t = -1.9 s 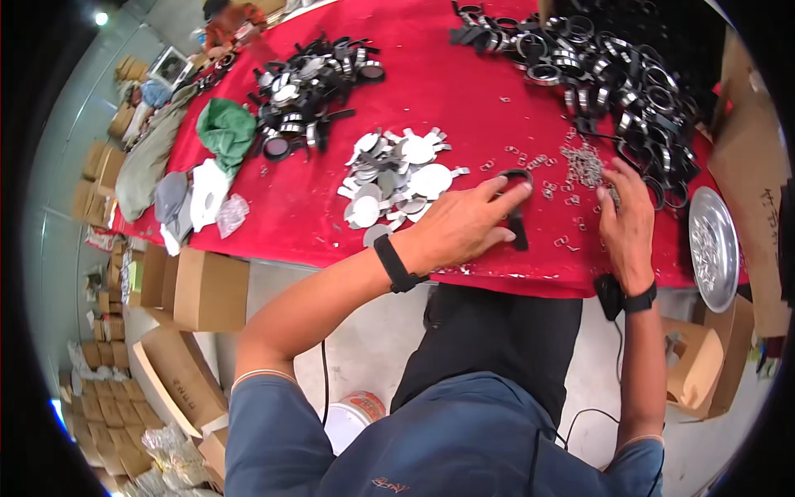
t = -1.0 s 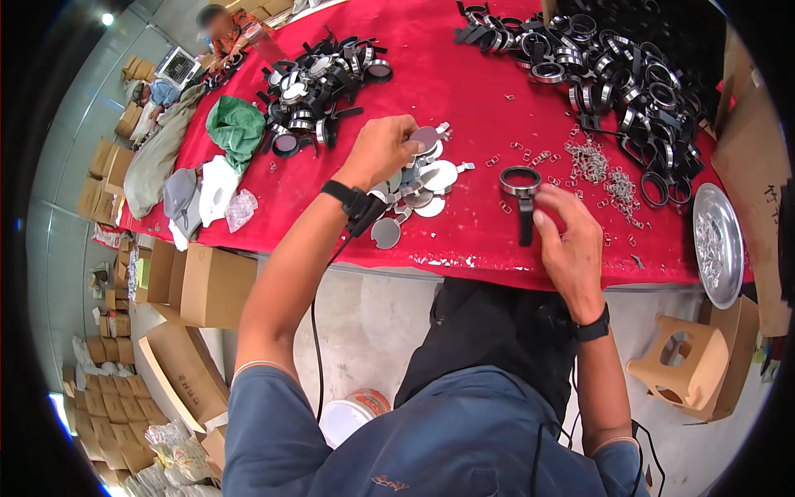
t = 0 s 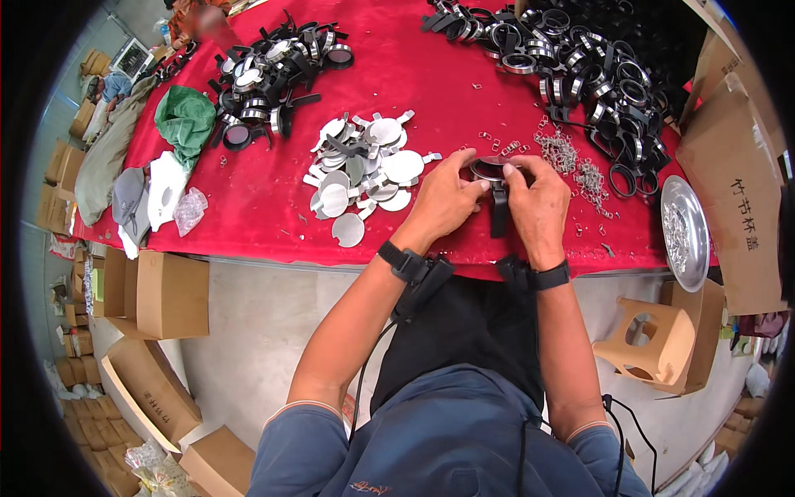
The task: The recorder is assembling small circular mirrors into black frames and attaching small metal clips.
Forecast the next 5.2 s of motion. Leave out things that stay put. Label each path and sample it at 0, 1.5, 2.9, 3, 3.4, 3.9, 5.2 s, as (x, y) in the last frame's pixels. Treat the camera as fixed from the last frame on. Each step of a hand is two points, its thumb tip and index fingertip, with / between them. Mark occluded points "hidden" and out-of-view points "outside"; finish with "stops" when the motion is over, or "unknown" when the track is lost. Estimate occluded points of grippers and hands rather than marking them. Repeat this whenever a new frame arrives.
black ring frame with handle: (493, 178) (515, 204) (485, 179) (483, 178) (486, 182) stops
round mirror disc with tab: (489, 165) (514, 191) (484, 168) stops
small metal clip: hidden hidden hidden hidden hidden (580, 235) (487, 178)
left hand: (483, 185)/(470, 156) (443, 196)/(441, 184) (475, 211)/(478, 167) (474, 212)/(473, 167) (479, 213)/(475, 171) (480, 212)/(475, 169) (475, 181)/(481, 164)
right hand: (511, 168)/(514, 159) (526, 191)/(522, 191) (598, 236)/(601, 229) (582, 238)/(585, 228) (577, 233)/(580, 227) (586, 230)/(585, 225) (500, 184)/(497, 177)

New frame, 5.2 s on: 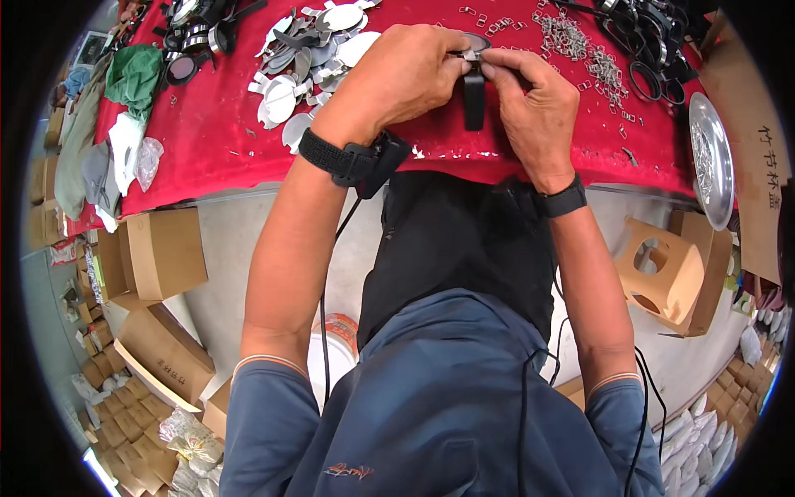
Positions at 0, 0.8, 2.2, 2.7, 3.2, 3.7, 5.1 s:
small metal pin: hidden hidden (582, 87) (529, 76) (475, 71) (472, 69) (467, 67)
left hand: (458, 60)/(466, 42) (447, 67)/(454, 45) (450, 71)/(459, 51) stops
right hand: (491, 62)/(486, 53) (660, 136)/(660, 123) (593, 78)/(583, 78) (509, 68)/(499, 67) (491, 76)/(478, 69) (485, 70)/(476, 63) (479, 98)/(470, 69)

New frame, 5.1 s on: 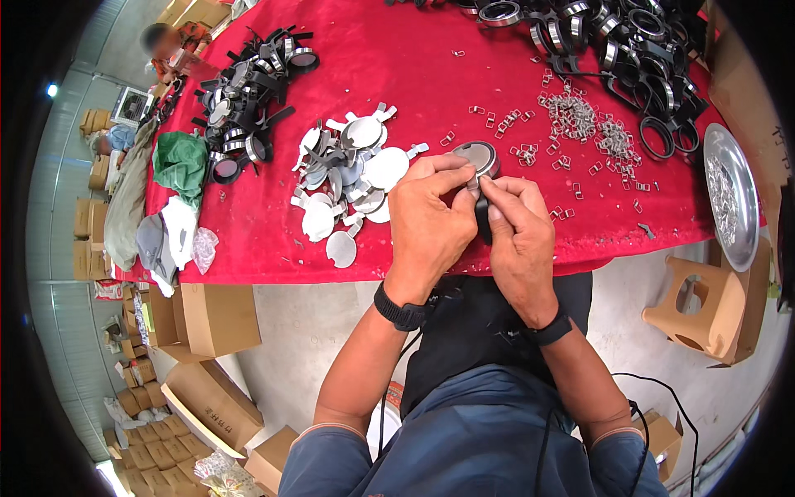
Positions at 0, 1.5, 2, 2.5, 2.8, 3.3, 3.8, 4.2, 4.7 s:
black ring frame with handle: (478, 166) (477, 171) (480, 173) (495, 165) (498, 161) (499, 152) (491, 163) stops
round mirror disc with tab: (475, 157) (477, 158) (480, 159) (489, 153) (490, 150) (497, 147) (485, 151) stops
black plastic handle piece: hidden hidden hidden (324, 160) (324, 160) (420, 138) (552, 125) hidden hidden
left hand: (467, 188)/(472, 166) (490, 228)/(466, 167) (492, 225)/(469, 165) (522, 216)/(490, 163) (524, 210)/(491, 158) (529, 204)/(512, 167) (520, 211)/(486, 158) (520, 218)/(488, 152) (525, 211)/(498, 151)
right hand: (493, 207)/(482, 181) (664, 219)/(668, 203) (594, 86)/(592, 70) (590, 65)/(586, 52) (547, 95)/(541, 80) (334, 159)/(341, 144) (566, 127)/(553, 106) (546, 186)/(558, 186) (530, 162)/(527, 154)

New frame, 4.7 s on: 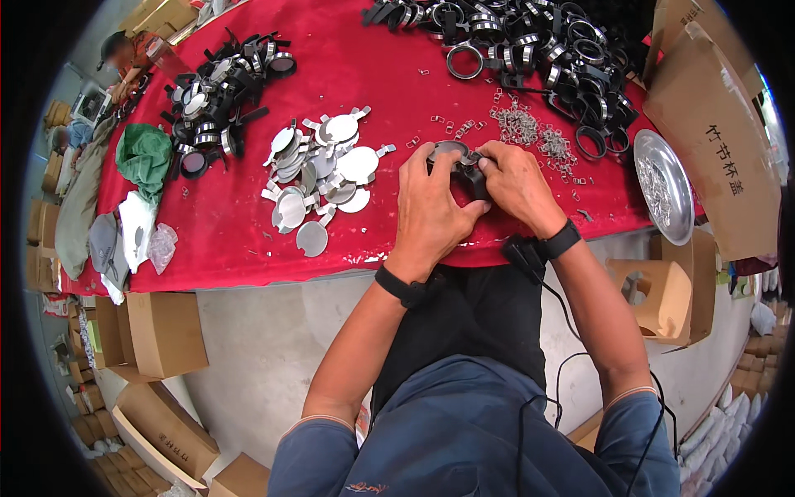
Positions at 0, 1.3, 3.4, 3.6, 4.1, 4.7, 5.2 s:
black ring frame with handle: (456, 164) (367, 122) hidden hidden hidden hidden hidden
round mirror disc with tab: (450, 153) (366, 106) hidden hidden hidden hidden hidden
black ring frame with handle: (465, 61) (465, 61) (445, 163) stops
round mirror disc with tab: (289, 209) hidden (292, 204) (289, 205) (383, 190) (445, 149) (449, 154)
left hand: (479, 204)/(457, 152) (383, 178)/(363, 105) (299, 217)/(286, 192) (294, 214)/(284, 183) (385, 169)/(385, 185) (442, 176)/(423, 142) (447, 175)/(439, 151)
right hand: (484, 162)/(480, 158) (545, 183)/(538, 179) (459, 196)/(470, 175) (460, 198)/(474, 176) (425, 203)/(425, 180) (467, 154)/(473, 146) (470, 166)/(472, 158)

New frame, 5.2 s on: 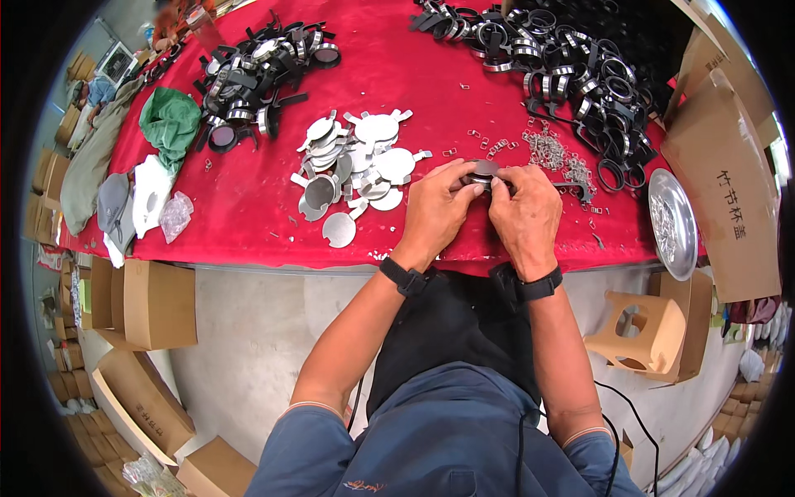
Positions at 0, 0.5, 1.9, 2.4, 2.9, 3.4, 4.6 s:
small metal clip: hidden hidden (543, 205) (514, 197) (488, 176) (486, 175) hidden
left hand: (477, 188)/(472, 164) (475, 189)/(472, 169) (483, 212)/(480, 169) (490, 208)/(487, 166) (483, 183)/(481, 165) (480, 178)/(480, 163) (470, 180)/(472, 176)
right hand: (501, 182)/(503, 175) (497, 184)/(501, 184) (553, 208)/(553, 197) (521, 201)/(520, 188) (501, 181)/(498, 173) (502, 184)/(498, 172) (655, 239)/(659, 241)

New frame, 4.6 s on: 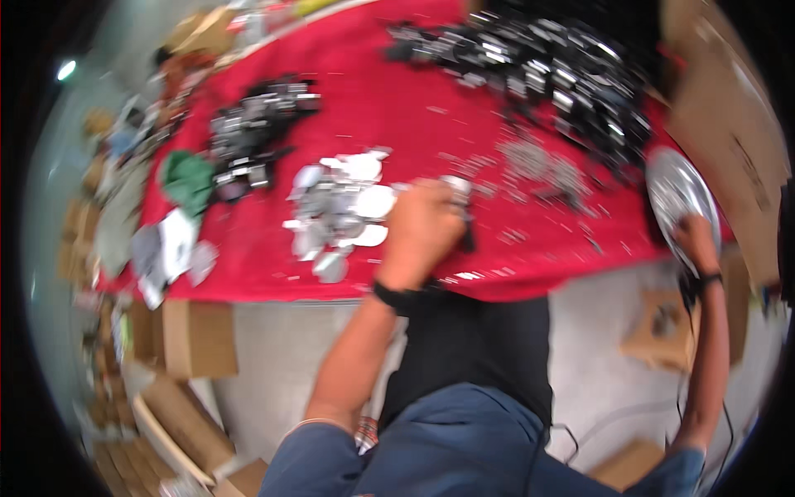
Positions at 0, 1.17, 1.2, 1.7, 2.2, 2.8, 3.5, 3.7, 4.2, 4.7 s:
right hand: (674, 231)/(679, 232) (621, 192)/(618, 176) (604, 198)/(603, 179) (513, 213)/(505, 203) (491, 212)/(476, 200) (479, 196)/(469, 186) (473, 201)/(470, 193) (482, 200)/(472, 187) (480, 199)/(476, 199) (471, 195)/(468, 202)

